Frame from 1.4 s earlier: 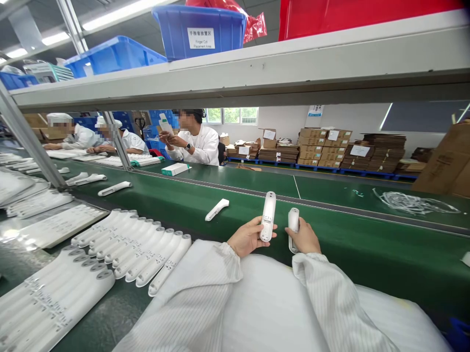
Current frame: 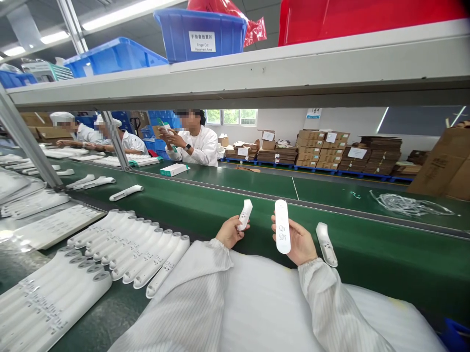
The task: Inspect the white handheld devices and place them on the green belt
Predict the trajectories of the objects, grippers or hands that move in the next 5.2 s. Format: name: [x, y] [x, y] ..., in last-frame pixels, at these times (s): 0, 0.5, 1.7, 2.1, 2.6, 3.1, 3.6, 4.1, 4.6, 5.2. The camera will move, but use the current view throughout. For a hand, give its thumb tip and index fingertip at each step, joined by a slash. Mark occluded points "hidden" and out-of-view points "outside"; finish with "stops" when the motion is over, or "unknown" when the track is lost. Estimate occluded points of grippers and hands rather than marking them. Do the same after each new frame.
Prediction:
white handheld thermometer: [282, 226] [280, 226] [356, 250] [356, 250] [356, 250] [356, 250] [356, 250] [356, 250] [356, 250] hidden
white handheld thermometer: [245, 214] [266, 218] [283, 226] [285, 228] [279, 228] [280, 235] [298, 244] stops
left hand: [244, 223]/[246, 216] [266, 228]/[270, 220] [271, 231]/[270, 213] [251, 213]/[257, 218] [261, 223]/[263, 226] [262, 228]/[265, 231] [263, 235]/[265, 238] stops
right hand: [287, 219]/[275, 217] [276, 228]/[282, 218] [288, 213]/[276, 210] [286, 215]/[278, 210] [275, 220]/[278, 218] [276, 229]/[279, 219] [262, 241]/[259, 243] [263, 241]/[256, 234] stops

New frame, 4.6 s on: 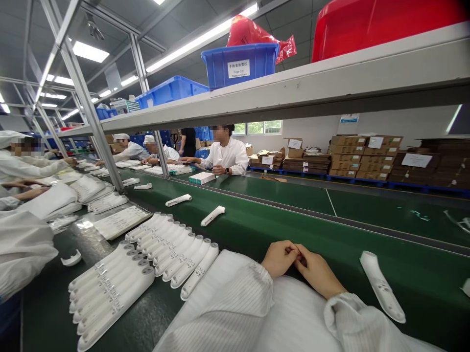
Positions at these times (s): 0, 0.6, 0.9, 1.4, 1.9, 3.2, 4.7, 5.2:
white handheld thermometer: [213, 215] [213, 215] [213, 215] [232, 227] [285, 225] [318, 238] [321, 245] [317, 246]
white handheld thermometer: [178, 199] [178, 199] [178, 199] [178, 199] [178, 199] [178, 199] [238, 217] [281, 228]
left hand: [297, 252]/[301, 256] [297, 253]/[301, 256] [297, 253]/[301, 256] [250, 225]/[249, 211] [275, 224]/[279, 226] [304, 242]/[307, 232] [235, 223]/[231, 214] [273, 227]/[278, 230]
right hand: [296, 258]/[288, 251] [296, 259]/[288, 252] [295, 258]/[287, 249] [293, 255]/[288, 247] [296, 244]/[291, 240] [309, 232]/[305, 229] [321, 233]/[307, 226] [311, 235]/[308, 230]

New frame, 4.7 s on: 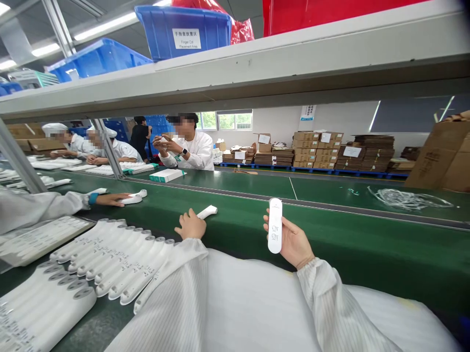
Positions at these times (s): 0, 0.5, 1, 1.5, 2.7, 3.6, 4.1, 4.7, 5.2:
white handheld thermometer: [275, 225] [274, 228] [280, 236] [398, 265] stops
white handheld thermometer: [204, 213] [244, 217] [259, 219] [261, 220] [269, 229] [269, 228] [278, 233] [287, 237] [409, 260]
left hand: [202, 221]/[198, 211] [239, 219]/[245, 220] [261, 229]/[265, 219] [264, 233]/[269, 219] [257, 222]/[258, 227] [280, 243]/[272, 235] [263, 228]/[259, 224] [262, 235]/[265, 234] [259, 240]/[266, 240]
right hand: [281, 216]/[269, 212] [273, 220]/[272, 216] [278, 237]/[281, 232] [270, 221]/[266, 215] [277, 218]/[267, 216] [275, 219]/[265, 220] [272, 230]/[280, 217] [283, 232]/[287, 221] [271, 231]/[267, 233]

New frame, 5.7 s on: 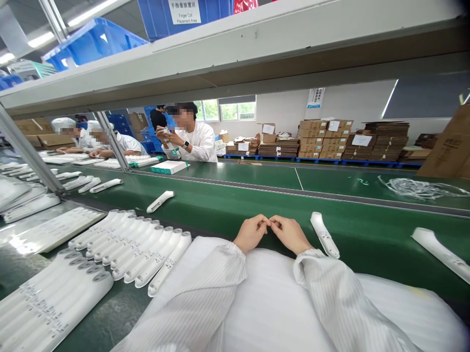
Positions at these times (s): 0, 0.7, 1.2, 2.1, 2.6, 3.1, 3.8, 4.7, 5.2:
white handheld thermometer: [160, 201] [160, 201] [160, 201] [160, 201] [160, 201] [211, 204] [266, 202] [269, 209] [274, 213]
left hand: [265, 225]/[271, 226] [270, 222]/[270, 232] [270, 227]/[272, 231] [270, 227]/[268, 232] [268, 226]/[269, 229] [217, 214]/[216, 211] [268, 217]/[271, 210] [273, 226]/[275, 208] [283, 237]/[272, 205]
right hand: [273, 224]/[269, 228] [270, 226]/[269, 233] [273, 231]/[270, 236] [268, 232]/[265, 232] [270, 234]/[265, 230] [269, 232]/[264, 233] [275, 214]/[270, 210] [281, 214]/[275, 208] [281, 211]/[275, 211]

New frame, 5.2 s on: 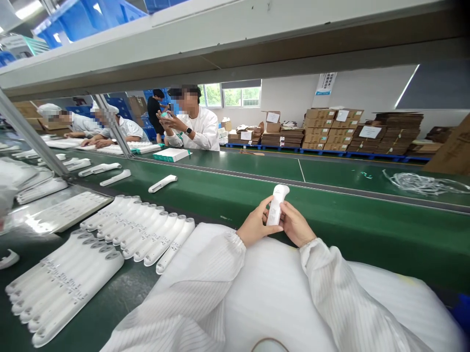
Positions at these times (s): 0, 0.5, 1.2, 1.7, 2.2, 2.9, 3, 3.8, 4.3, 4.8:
white handheld thermometer: [276, 206] [279, 210] [284, 216] [297, 221] stops
white handheld thermometer: [162, 183] [162, 183] [162, 183] [162, 183] [162, 183] [162, 183] [162, 183] [214, 196] [251, 197] [267, 200]
left hand: [281, 228]/[273, 196] [260, 202]/[263, 205] [264, 210]/[267, 211] [261, 214]/[266, 213] [263, 218]/[269, 220] [263, 219]/[270, 221] [263, 218]/[270, 221] [218, 202]/[217, 199] [249, 202]/[254, 203] [266, 215]/[269, 206]
right hand: [281, 203]/[275, 203] [284, 202]/[273, 202] [280, 216]/[285, 206] [263, 224]/[260, 227] [263, 226]/[262, 234] [263, 227]/[263, 235] [263, 227]/[263, 235] [263, 227]/[259, 232] [263, 222]/[260, 224] [274, 208]/[269, 203]

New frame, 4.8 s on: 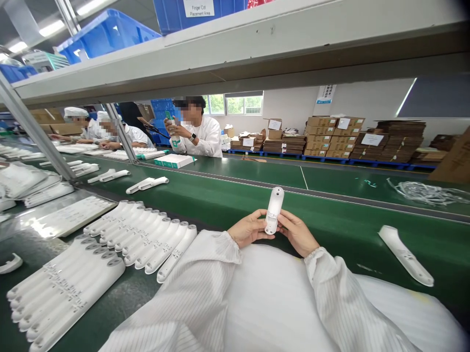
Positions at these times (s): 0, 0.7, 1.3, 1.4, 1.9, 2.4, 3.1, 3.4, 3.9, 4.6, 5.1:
white handheld thermometer: [274, 210] [277, 216] [281, 219] [281, 219] [287, 226] [322, 238] stops
white handheld thermometer: [154, 183] [154, 183] [154, 183] [154, 183] [154, 183] [154, 183] [154, 183] [154, 183] [154, 183] [154, 183] [219, 199]
left hand: [270, 223]/[273, 214] [282, 239]/[274, 205] [265, 214]/[266, 214] [266, 216]/[266, 215] [266, 223]/[268, 221] [265, 225]/[267, 219] [267, 229]/[272, 228] [266, 228]/[272, 228] [266, 228]/[272, 228] [259, 223]/[263, 216] [218, 208]/[216, 198]
right hand: [278, 216]/[273, 210] [283, 211]/[277, 211] [284, 211]/[275, 209] [283, 210]/[276, 209] [284, 226]/[288, 218] [267, 236]/[261, 238] [266, 237]/[262, 243] [266, 236]/[263, 244] [266, 236]/[261, 243] stops

